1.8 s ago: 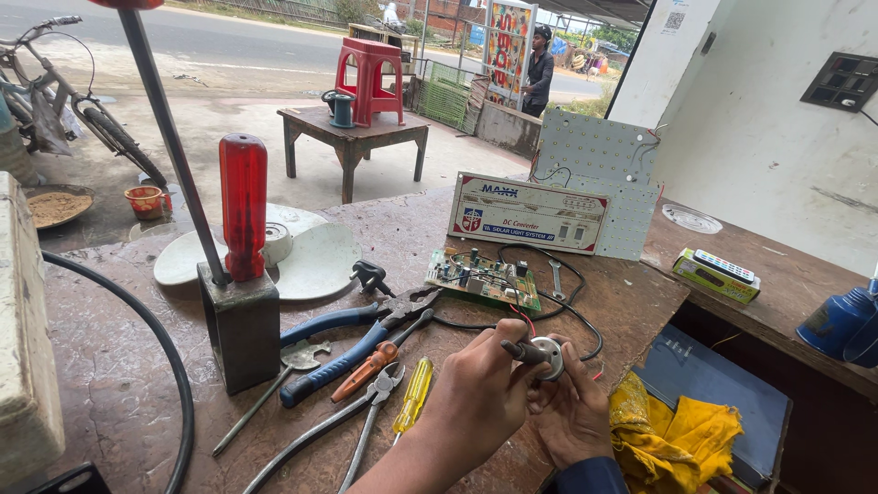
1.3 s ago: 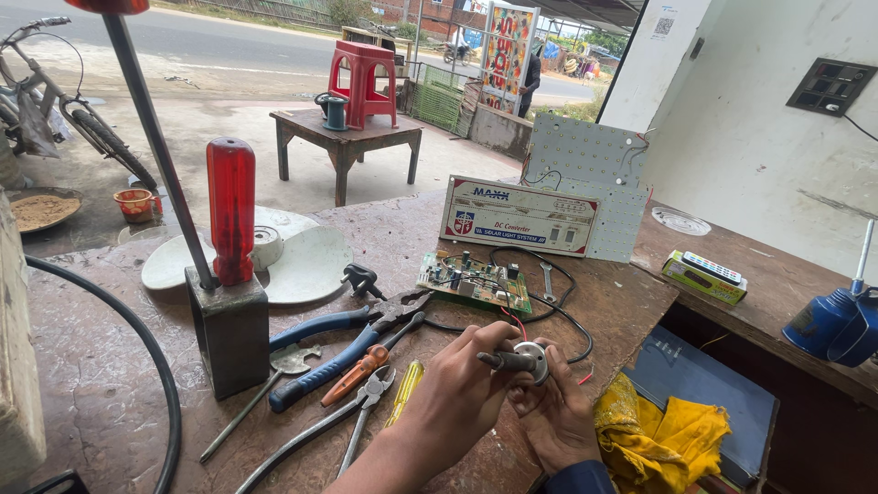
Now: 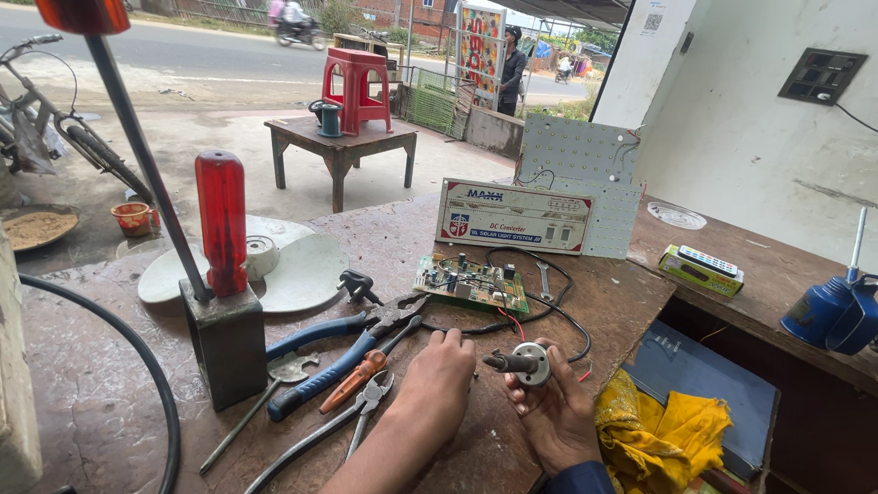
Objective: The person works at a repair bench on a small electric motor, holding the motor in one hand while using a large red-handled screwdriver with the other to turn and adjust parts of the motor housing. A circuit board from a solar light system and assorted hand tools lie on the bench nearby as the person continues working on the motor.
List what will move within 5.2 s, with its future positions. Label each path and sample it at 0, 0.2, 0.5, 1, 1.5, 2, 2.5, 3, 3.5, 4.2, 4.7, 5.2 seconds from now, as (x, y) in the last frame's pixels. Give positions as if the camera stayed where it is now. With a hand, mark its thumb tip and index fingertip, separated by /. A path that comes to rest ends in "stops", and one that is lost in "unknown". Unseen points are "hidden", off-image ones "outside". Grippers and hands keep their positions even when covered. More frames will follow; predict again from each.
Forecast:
small motor with round silver housing and dark shaft: (525, 364) (539, 364) (568, 369) (592, 373) (579, 370) (557, 371) (546, 372) (554, 367) (524, 347) (527, 351) (528, 352) (517, 357)
red-handled screwdriver: (222, 228) (222, 228) (222, 228) (222, 228) (222, 228) (222, 228) (222, 228) (222, 228) (222, 228) (222, 228) (222, 228) (245, 167)
left hand: (451, 382)/(461, 357) (450, 380)/(461, 354) (506, 353)/(502, 344) (550, 359)/(560, 349) (536, 376)/(550, 364) (539, 369)/(553, 350) (517, 376)/(535, 350) (517, 374)/(546, 340) (500, 344)/(513, 320) (501, 344)/(506, 308) (428, 326)/(468, 299) (231, 221)/(275, 174)
right hand: (561, 352)/(539, 346) (570, 351)/(543, 346) (602, 358)/(567, 348) (622, 362)/(567, 365) (611, 358)/(575, 355) (587, 354)/(551, 349) (575, 357)/(546, 347) (584, 357)/(552, 352) (555, 335)/(533, 330) (561, 340)/(538, 333) (561, 342)/(539, 337) (548, 345)/(527, 339)

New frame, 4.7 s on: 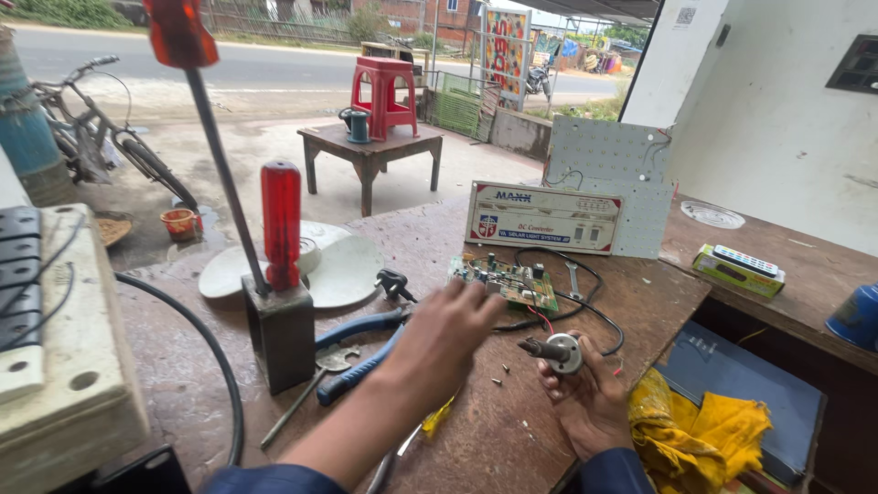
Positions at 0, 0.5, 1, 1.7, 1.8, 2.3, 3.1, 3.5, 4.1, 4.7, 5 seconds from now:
small motor with round silver housing and dark shaft: (557, 353) (547, 357) (591, 359) (615, 354) (614, 352) (608, 352) (601, 355) (590, 356) (554, 357) stops
red-handled screwdriver: (281, 231) (297, 175) (304, 138) (459, 305) (508, 314) (504, 336) (502, 340) (513, 369) (457, 350) (441, 354) (434, 357)
left hand: (458, 325)/(498, 299) (277, 225)/(315, 181) (316, 211)/(315, 186) (526, 253)/(496, 208) (568, 309)/(540, 273) (545, 328)/(523, 281) (534, 330)/(511, 291) (516, 385)/(506, 323) (442, 365)/(417, 288) (397, 365)/(385, 307) (394, 368)/(383, 326)
right hand: (592, 343)/(568, 338) (578, 346)/(556, 340) (623, 351)/(591, 343) (648, 347)/(611, 344) (649, 348)/(606, 340) (643, 348)/(602, 345) (640, 351)/(598, 350) (620, 347)/(589, 344) (585, 345)/(567, 338) (577, 343)/(560, 341) (578, 343)/(562, 340)

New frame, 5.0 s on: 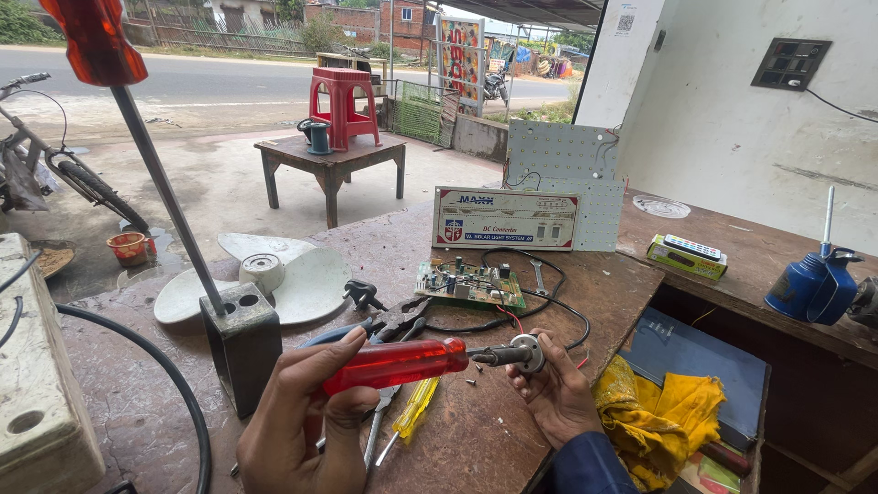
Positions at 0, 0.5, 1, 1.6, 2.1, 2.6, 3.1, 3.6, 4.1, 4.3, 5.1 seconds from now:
red-handled screwdriver: (405, 362) (411, 357) (412, 367) (405, 356) (396, 352) (395, 361) (397, 353) (407, 361) (397, 360) (387, 351) (387, 352)
left hand: (367, 378)/(354, 337) (349, 381)/(338, 340) (372, 385)/(349, 356) (359, 380)/(347, 327) (344, 365)/(328, 318) (343, 363)/(342, 342) (348, 371)/(334, 332) (348, 376)/(357, 324) (361, 374)/(330, 334) (343, 355)/(319, 303) (342, 353)/(320, 312)

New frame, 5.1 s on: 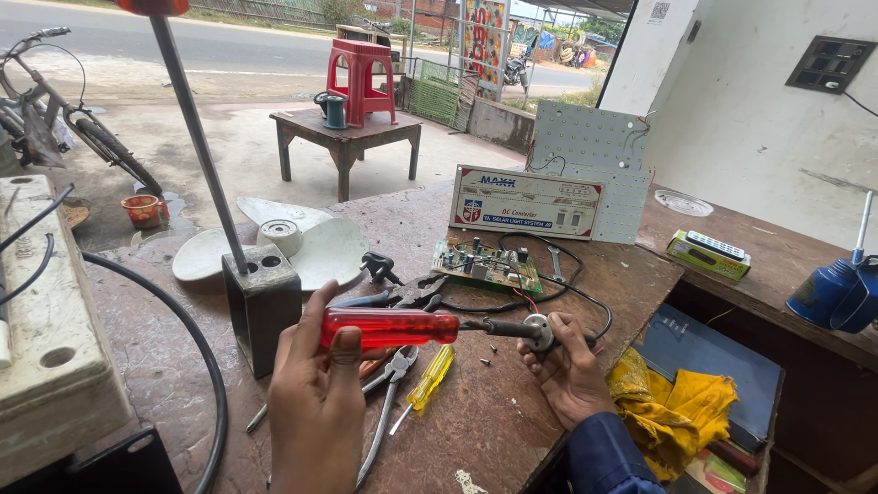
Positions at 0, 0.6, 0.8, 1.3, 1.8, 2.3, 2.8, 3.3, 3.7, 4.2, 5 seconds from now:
left hand: (355, 325)/(334, 283) (350, 340)/(321, 310) (350, 333)/(323, 307) (335, 337)/(348, 294) (347, 350)/(324, 308) (353, 332)/(328, 283) (342, 328)/(344, 289) (343, 335)/(330, 281) (343, 341)/(359, 286) (335, 335)/(321, 287) (333, 351)/(341, 302)

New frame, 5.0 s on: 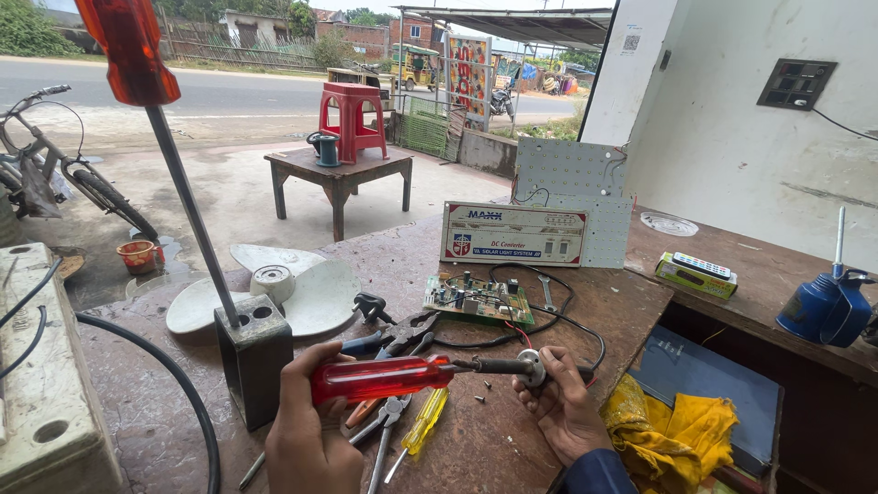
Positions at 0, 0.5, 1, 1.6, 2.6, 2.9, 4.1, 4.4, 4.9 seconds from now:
red-handled screwdriver: (392, 376) (386, 375) (391, 376) (383, 368) (370, 381) (355, 397) (315, 448) (359, 413) (359, 413)
left hand: (329, 394)/(335, 343) (327, 379)/(313, 355) (319, 361)/(336, 366) (310, 369)/(316, 343) (314, 385)/(296, 352) (305, 408)/(280, 388) (392, 436)/(376, 382) (550, 406)/(531, 345) (544, 394)/(528, 351)

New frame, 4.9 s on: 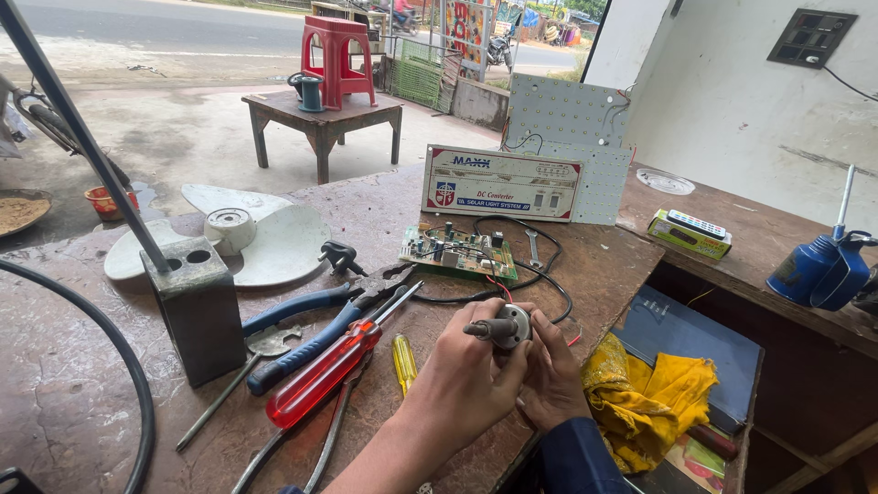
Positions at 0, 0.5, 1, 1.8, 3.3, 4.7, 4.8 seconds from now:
small motor with round silver housing and dark shaft: (508, 327) (514, 328) (513, 328) (513, 326) (498, 321) (492, 320) (489, 321)
left hand: (525, 352)/(511, 307) (524, 351)/(519, 308) (526, 352)/(524, 308) (447, 377)/(456, 355) (498, 337)/(480, 324) (499, 337)/(464, 319) (500, 333)/(459, 323)
right hand: (541, 314)/(513, 308) (545, 327)/(518, 328) (546, 321)/(516, 342) (543, 321)/(520, 314) (527, 324)/(513, 311) (518, 329)/(510, 314) (515, 322)/(508, 311)

